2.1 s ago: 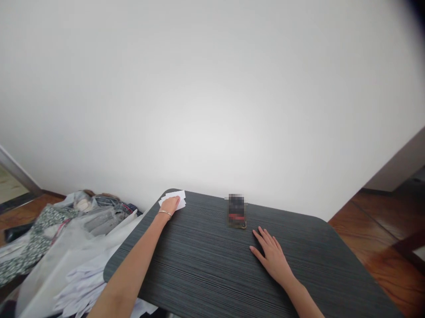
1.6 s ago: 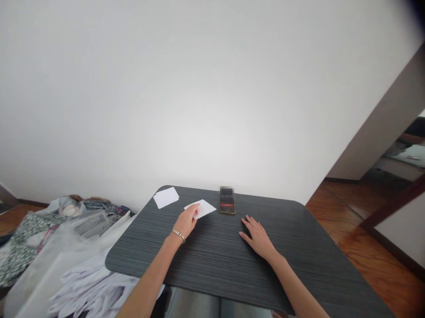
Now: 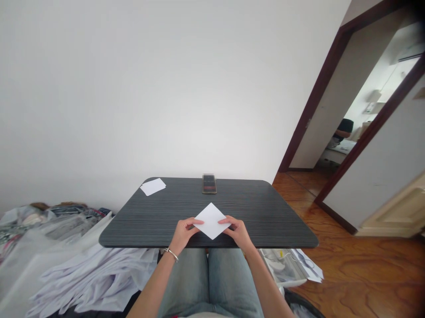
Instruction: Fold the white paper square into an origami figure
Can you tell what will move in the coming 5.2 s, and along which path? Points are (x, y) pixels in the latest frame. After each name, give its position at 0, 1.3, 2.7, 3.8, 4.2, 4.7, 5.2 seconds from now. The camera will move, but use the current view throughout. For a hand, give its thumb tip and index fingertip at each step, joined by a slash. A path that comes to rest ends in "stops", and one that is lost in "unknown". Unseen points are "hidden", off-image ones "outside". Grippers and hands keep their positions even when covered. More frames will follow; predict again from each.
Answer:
white square sheet of paper: (212, 221) (217, 224) (212, 230) stops
left hand: (203, 228)/(204, 224) (208, 227)/(207, 214) (211, 219)/(210, 226) (209, 220)/(208, 225) (212, 221)/(210, 227) (207, 221)/(207, 225) (206, 222)/(207, 225)
right hand: (221, 229)/(219, 223) (230, 227)/(234, 233) (231, 228)/(230, 225) (234, 223)/(231, 225) (232, 223)/(229, 227) (235, 220)/(233, 224) (234, 220)/(232, 225)

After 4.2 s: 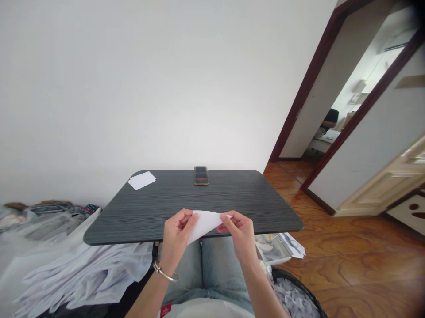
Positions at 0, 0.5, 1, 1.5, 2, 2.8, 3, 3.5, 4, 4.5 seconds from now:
white square sheet of paper: (203, 223) (202, 222) (202, 221) (202, 221) (201, 220) (200, 220) (201, 221) (205, 214) (202, 218) (205, 215)
left hand: (200, 215)/(199, 220) (195, 215)/(196, 218) (194, 215)/(196, 219) (193, 214)/(194, 217) (193, 213)/(193, 216) (196, 212)/(196, 215) (197, 213)/(197, 217) (198, 217)/(193, 203) (196, 217)/(193, 209) (187, 212)/(183, 213)
right hand: (221, 215)/(218, 219) (224, 212)/(222, 216) (222, 212)/(221, 217) (226, 210)/(222, 212) (226, 211)/(222, 216) (224, 209)/(222, 216) (222, 211)/(220, 217) (221, 211)/(220, 217) (211, 218)/(211, 225) (214, 217)/(213, 224)

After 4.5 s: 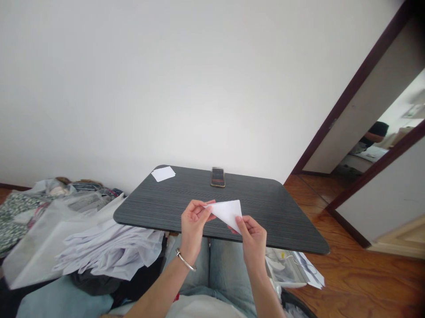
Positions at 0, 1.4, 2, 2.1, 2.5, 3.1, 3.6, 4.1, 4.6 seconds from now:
left hand: (213, 207)/(207, 207) (214, 206)/(208, 201) (211, 204)/(205, 201) (210, 203)/(206, 202) (206, 202)/(205, 203) (208, 204)/(208, 202) (207, 204)/(205, 201) (205, 202)/(204, 196) (214, 207)/(211, 208)

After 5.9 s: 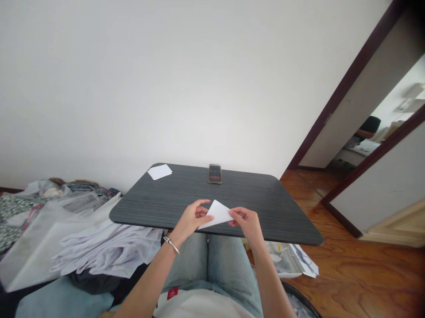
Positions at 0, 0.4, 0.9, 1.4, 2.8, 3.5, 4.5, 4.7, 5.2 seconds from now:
white square sheet of paper: (216, 214) (217, 214) (218, 215) (220, 222) (210, 207) (213, 207) (218, 213) stops
left hand: (215, 218)/(212, 202) (216, 217)/(215, 204) (218, 213)/(218, 203) (222, 214)/(221, 216) (215, 197)/(212, 191) (214, 205)/(209, 189) (219, 224)/(220, 212) stops
right hand: (229, 211)/(228, 213) (231, 207)/(229, 209) (222, 211)/(223, 210) (226, 204)/(225, 209) (218, 222)/(215, 229) (221, 217)/(220, 220) (224, 207)/(219, 199) stops

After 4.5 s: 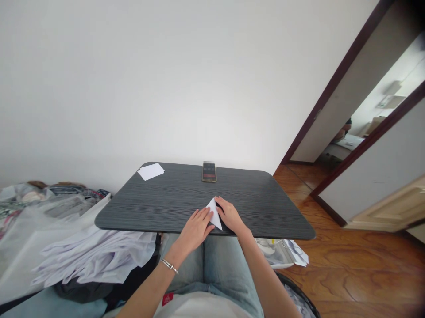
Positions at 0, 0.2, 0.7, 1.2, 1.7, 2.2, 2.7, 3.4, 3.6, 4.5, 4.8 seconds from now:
left hand: (214, 227)/(215, 213) (213, 227)/(215, 214) (214, 229)/(215, 214) (216, 230)/(214, 215) (213, 224)/(213, 214) (208, 225)/(213, 215) (210, 221)/(213, 211) (215, 213)/(216, 207) (216, 210)/(218, 203) (219, 213)/(223, 201) (221, 213)/(223, 200)
right hand: (218, 208)/(213, 199) (217, 209)/(211, 200) (216, 209)/(211, 201) (215, 211)/(210, 202) (218, 219)/(212, 211) (222, 232)/(214, 230) (222, 230)/(216, 224) (221, 230)/(216, 226) (222, 230)/(216, 226) (224, 234)/(217, 231) (227, 227)/(221, 228)

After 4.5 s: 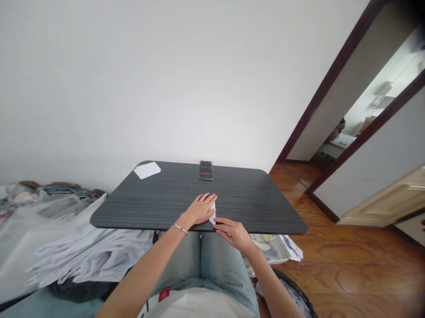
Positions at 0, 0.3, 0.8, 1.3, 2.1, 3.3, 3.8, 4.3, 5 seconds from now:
white square sheet of paper: (211, 210) (211, 211) (211, 210) (207, 205) (206, 202) (208, 201) (208, 202) (209, 205) (211, 211)
left hand: (215, 210)/(218, 198) (217, 210)/(218, 198) (216, 208)/(214, 195) (210, 196)/(208, 188) (212, 190)/(208, 186) (216, 190)/(212, 183) (218, 203)/(212, 180) (215, 192)/(213, 193) (212, 186)/(210, 191)
right hand: (220, 230)/(213, 228) (222, 224)/(217, 225) (218, 220)/(221, 224) (220, 219)/(219, 224) (224, 215)/(222, 219) (225, 213)/(221, 217) (221, 213)/(218, 219) stops

